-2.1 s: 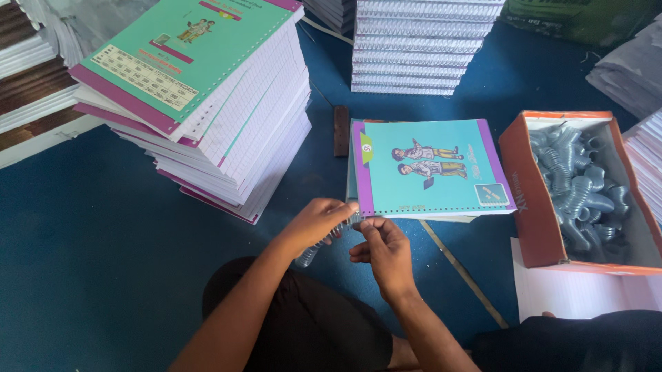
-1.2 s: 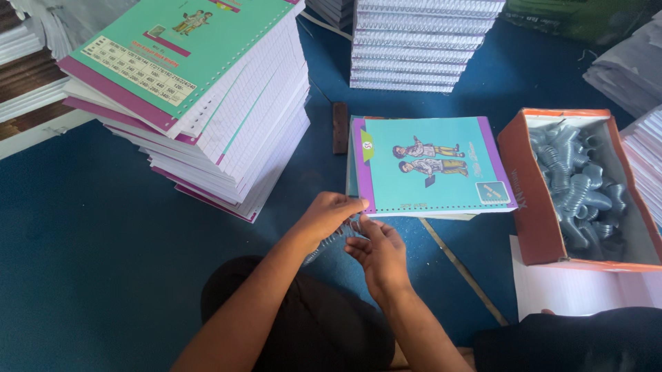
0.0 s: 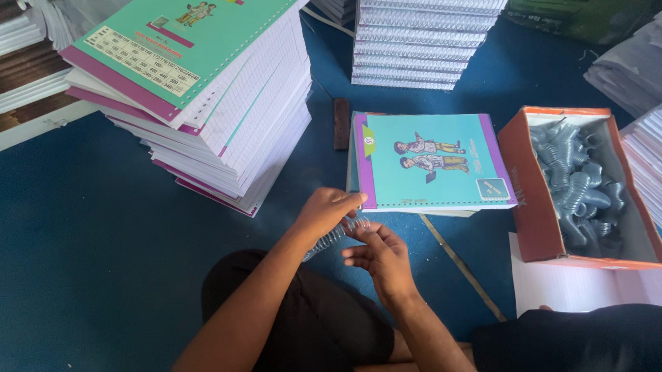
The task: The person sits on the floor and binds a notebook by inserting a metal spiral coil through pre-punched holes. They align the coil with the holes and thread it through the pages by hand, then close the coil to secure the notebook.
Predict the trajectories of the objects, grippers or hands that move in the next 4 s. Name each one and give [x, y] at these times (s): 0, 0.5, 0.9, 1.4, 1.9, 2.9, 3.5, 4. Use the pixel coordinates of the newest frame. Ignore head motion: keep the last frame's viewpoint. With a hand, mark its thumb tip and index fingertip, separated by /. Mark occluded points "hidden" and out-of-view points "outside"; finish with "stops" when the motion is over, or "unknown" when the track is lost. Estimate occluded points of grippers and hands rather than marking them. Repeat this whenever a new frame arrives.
right hand: [364, 229]/[355, 230] [369, 224]/[355, 228] [366, 223]/[356, 223] [366, 217]/[359, 223] [366, 215]/[359, 222] [365, 210]/[362, 218] [370, 217]/[360, 217] [369, 215]/[361, 216]

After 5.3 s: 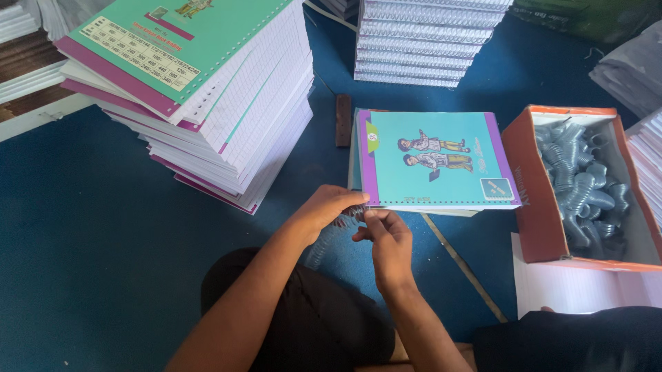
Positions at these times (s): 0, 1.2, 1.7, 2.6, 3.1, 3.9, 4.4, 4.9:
metal spiral coil: [330, 231] [333, 236] [331, 231] [334, 229] [335, 231] [335, 234] [327, 217] [322, 225]
left hand: [364, 195]/[366, 209] [361, 193]/[363, 206] [361, 194]/[366, 205] [361, 196]/[362, 208] [363, 194]/[363, 207] [365, 192]/[359, 206] [352, 196]/[349, 210] [360, 209]/[352, 202]
right hand: [370, 213]/[364, 217] [375, 213]/[365, 215] [374, 211]/[363, 215] [372, 210]/[362, 210] [373, 210]/[376, 211] [371, 199]/[359, 216] [365, 212]/[356, 206] [369, 203]/[358, 212]

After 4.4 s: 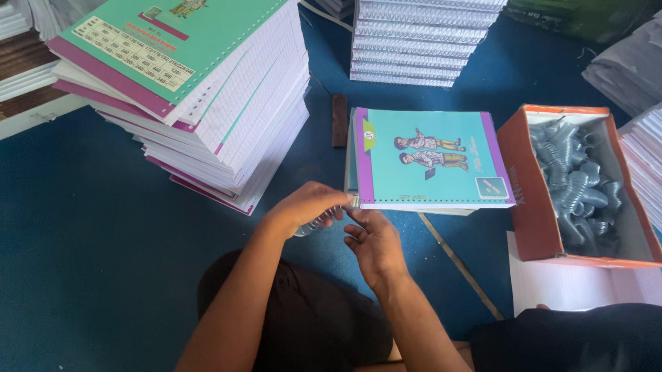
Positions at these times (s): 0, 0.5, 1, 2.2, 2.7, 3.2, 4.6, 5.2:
metal spiral coil: [324, 217] [319, 225] [318, 220] [320, 227] [321, 224] [332, 230] [303, 215] [297, 192]
teal and purple punched notebook: [431, 158] [431, 158] [431, 158] [431, 158] [431, 158] [430, 158] [413, 166] [424, 110]
left hand: [349, 196]/[346, 210] [356, 209]/[349, 202] [348, 194]/[345, 213] [361, 208]/[354, 211] [361, 205]/[355, 209] [360, 187]/[364, 204] [342, 156]/[346, 181] [341, 132]/[344, 125]
right hand: [361, 211]/[352, 206] [365, 203]/[355, 212] [366, 213]/[360, 214] [373, 198]/[356, 213] [371, 200]/[358, 209] [435, 200]/[431, 223] [478, 182]/[472, 188] [477, 157]/[476, 136]

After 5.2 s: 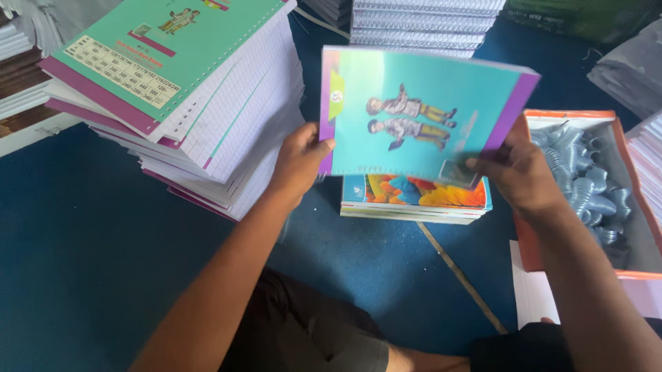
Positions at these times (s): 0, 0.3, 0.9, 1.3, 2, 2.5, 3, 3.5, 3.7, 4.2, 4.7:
metal spiral coil: [290, 202] [292, 187] [292, 182] [292, 184] [338, 221] [340, 223] [319, 232] [312, 241] [311, 243] [317, 243] [320, 242]
teal and purple punched notebook: [419, 117] [426, 133] [423, 129] [428, 119] [427, 168] stops
left hand: [333, 141]/[336, 133] [336, 150]/[334, 129] [351, 145]/[336, 122] [352, 138]/[343, 123] [372, 169]/[367, 169] [375, 175]/[340, 166] [343, 232]/[330, 212] [347, 227]/[343, 221] [350, 227]/[344, 226] [352, 214]/[350, 223] [350, 206]/[352, 217]
right hand: [473, 165]/[472, 143] [468, 164]/[479, 147] [467, 156]/[480, 131] [468, 146]/[483, 118] [474, 171]/[477, 162] [469, 175]/[477, 159] [485, 162]/[488, 145] [393, 212]/[399, 192] [395, 212]/[402, 193] [394, 214]/[400, 194] [372, 224]/[365, 225]

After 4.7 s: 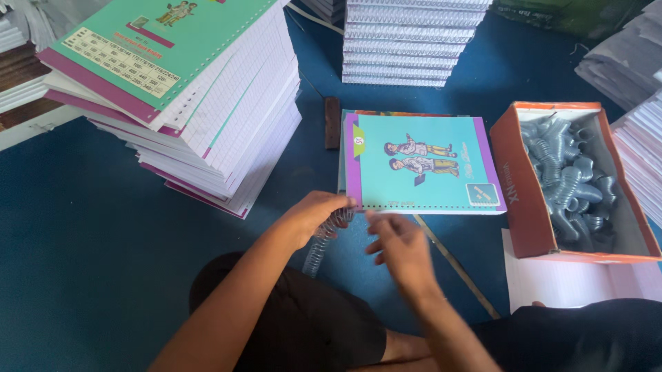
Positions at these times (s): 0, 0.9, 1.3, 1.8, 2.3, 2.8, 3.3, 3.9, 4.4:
left hand: [351, 200]/[353, 211] [352, 199]/[357, 208] [352, 199]/[358, 208] [353, 200]/[358, 209] [358, 210]/[356, 208] [354, 214]/[353, 211] [356, 214]/[356, 217] [356, 198]/[359, 212] [355, 199]/[358, 212]
right hand: [374, 216]/[367, 217] [361, 214]/[352, 216] [361, 213]/[350, 211] [364, 213]/[354, 214] [370, 216]/[356, 214] [371, 205]/[371, 215] [368, 203]/[364, 211] [368, 203]/[362, 211] [380, 210]/[370, 217]

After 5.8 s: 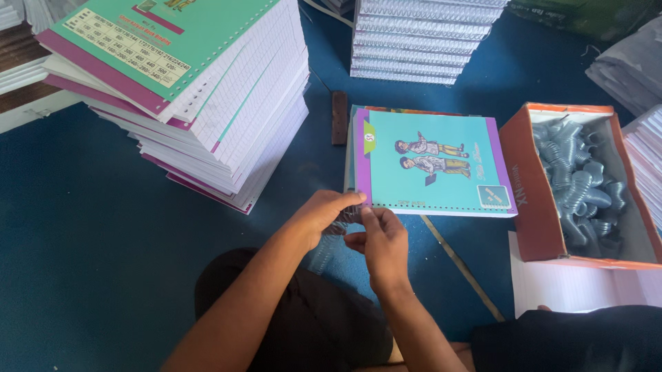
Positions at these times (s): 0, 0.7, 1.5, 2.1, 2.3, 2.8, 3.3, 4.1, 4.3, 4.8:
right hand: [368, 209]/[359, 215] [371, 209]/[366, 215] [368, 211]/[361, 217] [368, 205]/[374, 211] [374, 210]/[372, 213] [375, 208]/[365, 216] [368, 210]/[360, 214] [367, 202]/[361, 219] [371, 207]/[362, 214] [376, 209]/[364, 204]

